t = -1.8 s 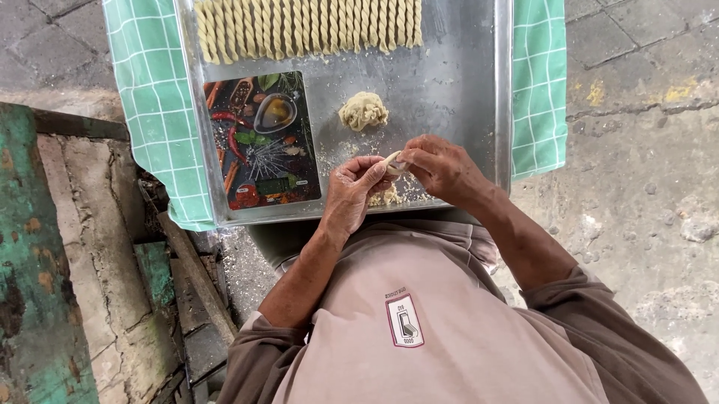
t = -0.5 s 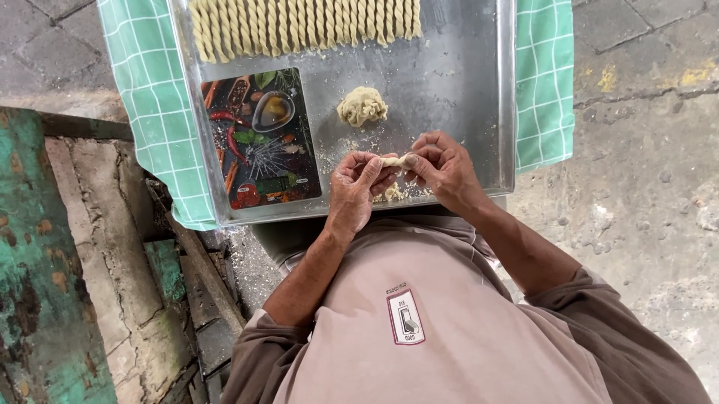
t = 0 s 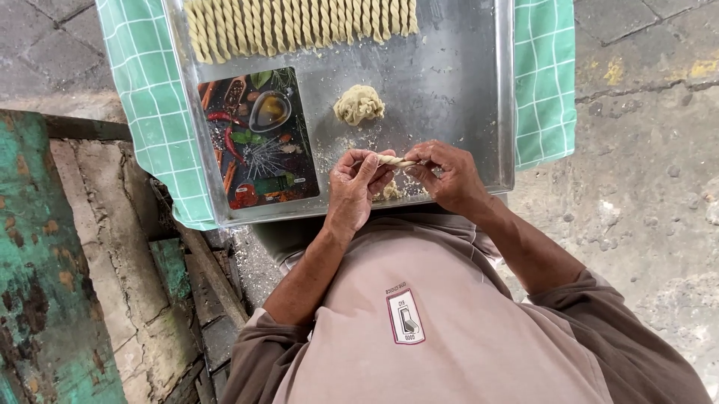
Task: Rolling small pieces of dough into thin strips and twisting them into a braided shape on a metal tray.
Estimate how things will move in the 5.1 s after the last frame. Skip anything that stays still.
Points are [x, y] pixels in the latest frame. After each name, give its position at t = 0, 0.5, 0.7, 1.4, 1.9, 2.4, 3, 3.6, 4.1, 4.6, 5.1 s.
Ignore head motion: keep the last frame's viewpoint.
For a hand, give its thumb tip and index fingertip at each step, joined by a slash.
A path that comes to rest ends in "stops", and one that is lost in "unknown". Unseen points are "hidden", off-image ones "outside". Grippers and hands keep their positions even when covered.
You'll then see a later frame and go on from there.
twisted dough strip: [393, 162] [398, 157] [406, 156] [439, 87] outside outside outside stops
left hand: [374, 154]/[375, 157] [379, 151]/[380, 155] [383, 151]/[383, 152] [425, 108]/[422, 103] [410, 35]/[417, 15] [417, 32]/[424, 21] [418, 41]/[421, 21] [414, 58]/[419, 30] [429, 76]/[426, 65] [405, 189]/[406, 179] [405, 197]/[409, 190]
right hand: [404, 165]/[407, 158] [417, 162]/[416, 149] [425, 154]/[424, 151] [461, 68]/[459, 68] outside outside outside outside [434, 45]/[423, 22] [421, 106]/[412, 94] [397, 126]/[395, 115]

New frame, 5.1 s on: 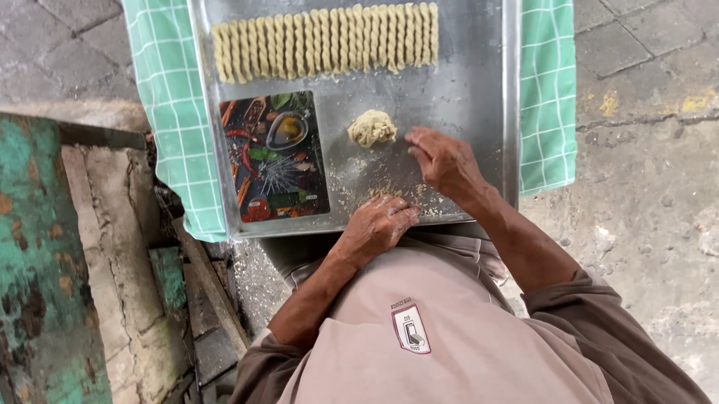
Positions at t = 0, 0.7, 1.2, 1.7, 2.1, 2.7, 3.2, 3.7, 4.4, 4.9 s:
small dough portion: hidden hidden [423, 147] [400, 162] [398, 165] [402, 173] [394, 170] [398, 170] [396, 168] [352, 173]
left hand: [415, 219]/[418, 212] [377, 167]/[381, 143] [396, 170]/[387, 141] [399, 163]/[400, 165] [393, 173]/[391, 149] [396, 168]/[397, 162] [390, 171]/[400, 182] [390, 169]/[397, 172] [392, 170]/[392, 164] [369, 163]/[366, 159]
right hand: [408, 151]/[407, 140] [386, 132]/[383, 128] [429, 156]/[425, 134] [404, 176]/[405, 157] [405, 160]/[409, 158] [408, 174]/[409, 166] [400, 175]/[402, 167] [408, 165]/[406, 156] [414, 161]/[400, 164] [399, 160]/[396, 148]

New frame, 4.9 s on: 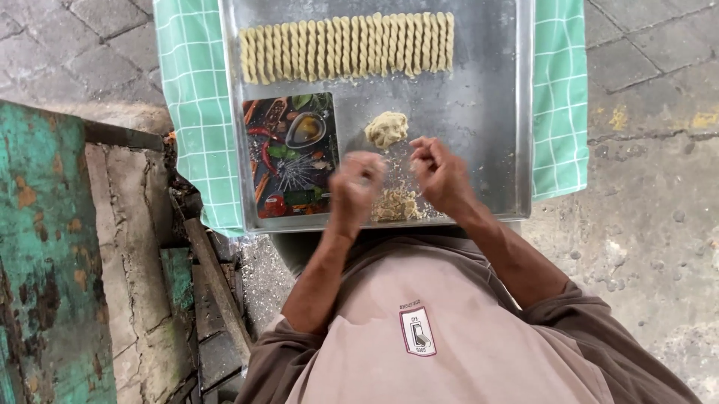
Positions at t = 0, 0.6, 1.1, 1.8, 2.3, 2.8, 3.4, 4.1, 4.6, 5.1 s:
small dough portion: [367, 173] [294, 136] [294, 136] [294, 136] [294, 136] [299, 135] [383, 187] [393, 192] [402, 173] [404, 183]
left hand: [384, 164]/[381, 160] [237, 154]/[237, 129] [253, 193]/[217, 148] [251, 182]/[220, 141] [247, 173]/[226, 131] [297, 141]/[291, 133] [387, 200]/[382, 184] [383, 182]/[390, 188] [402, 173]/[401, 166] [397, 181]/[398, 182]
right hand: [413, 161]/[411, 150] [445, 136]/[446, 127] [443, 140]/[444, 131] [443, 138]/[442, 131] [441, 138]/[441, 130] [425, 142]/[424, 135] [388, 184]/[392, 175] [393, 197]/[393, 180] [398, 187]/[399, 167] [406, 188]/[411, 173]

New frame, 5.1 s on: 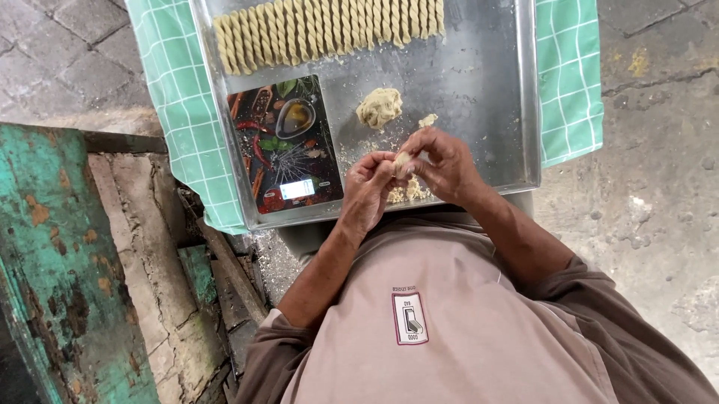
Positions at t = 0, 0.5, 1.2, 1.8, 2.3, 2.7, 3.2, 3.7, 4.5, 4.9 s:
small dough portion: [401, 163] [391, 155] [393, 154] [401, 164] [401, 149] [394, 145] [404, 149] [406, 154] [410, 149] [416, 150]
left hand: [394, 160]/[395, 161] [391, 161]/[385, 147] [395, 161]/[398, 164] [394, 163]/[402, 161] [398, 155]/[396, 146] [396, 148]/[395, 146] [397, 149]/[401, 153] [395, 147]/[406, 155] [401, 147]/[407, 154] [403, 143]/[412, 152]
right hand: [403, 167]/[407, 151] [394, 162]/[393, 148] [396, 163]/[394, 148] [400, 167]/[399, 156] [401, 153]/[401, 146] [404, 139]/[399, 139] [407, 142]/[413, 139] [414, 150]/[411, 136] [412, 151]/[410, 149] [419, 147]/[422, 134]

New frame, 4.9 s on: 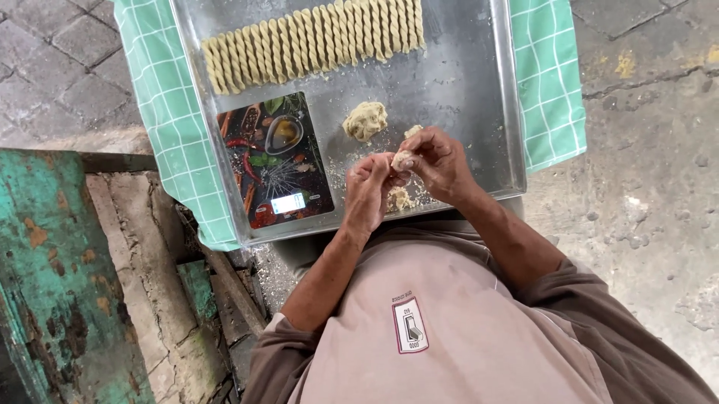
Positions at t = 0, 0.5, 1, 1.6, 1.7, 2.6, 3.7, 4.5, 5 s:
small dough portion: [401, 160] [395, 156] [398, 151] [411, 161] [406, 156] [394, 155] [401, 170] [463, 145] [457, 123]
left hand: [388, 154]/[397, 162] [399, 161]/[394, 152] [398, 156]/[397, 144] [412, 161]/[414, 148] [404, 152]/[404, 148] [390, 154]/[398, 159] [406, 179]/[393, 165] [417, 147]/[416, 129] [373, 131]/[366, 114]
right hand: [404, 158]/[406, 145] [404, 151]/[400, 150] [400, 157]/[401, 147] [410, 148]/[410, 160] [409, 148]/[408, 149] [401, 141]/[398, 139] [402, 173]/[396, 166] [466, 145]/[465, 143] [449, 127]/[458, 117]

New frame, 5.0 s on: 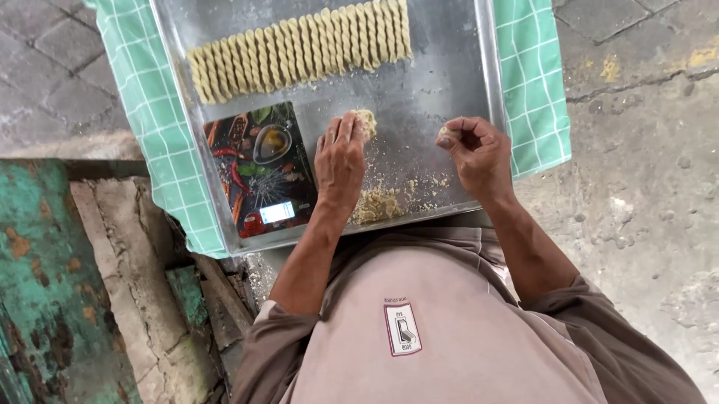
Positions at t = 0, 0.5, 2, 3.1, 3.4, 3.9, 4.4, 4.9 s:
small dough portion: [447, 135] [407, 162] [404, 165] [432, 98] [439, 82] [435, 78] [431, 74] hidden
left hand: [364, 140]/[357, 124] [400, 174]/[399, 159] [396, 165]/[396, 157] [419, 242]/[422, 211] [420, 241]/[421, 202] [415, 238]/[418, 207] [416, 236]/[415, 209] [415, 234]/[409, 210]
right hand: [439, 138]/[448, 129] [407, 160]/[413, 143] [405, 174]/[413, 155] [418, 97]/[429, 59] [411, 28]/outside [410, 160]/[419, 118] [406, 27]/outside [417, 160]/[433, 117]

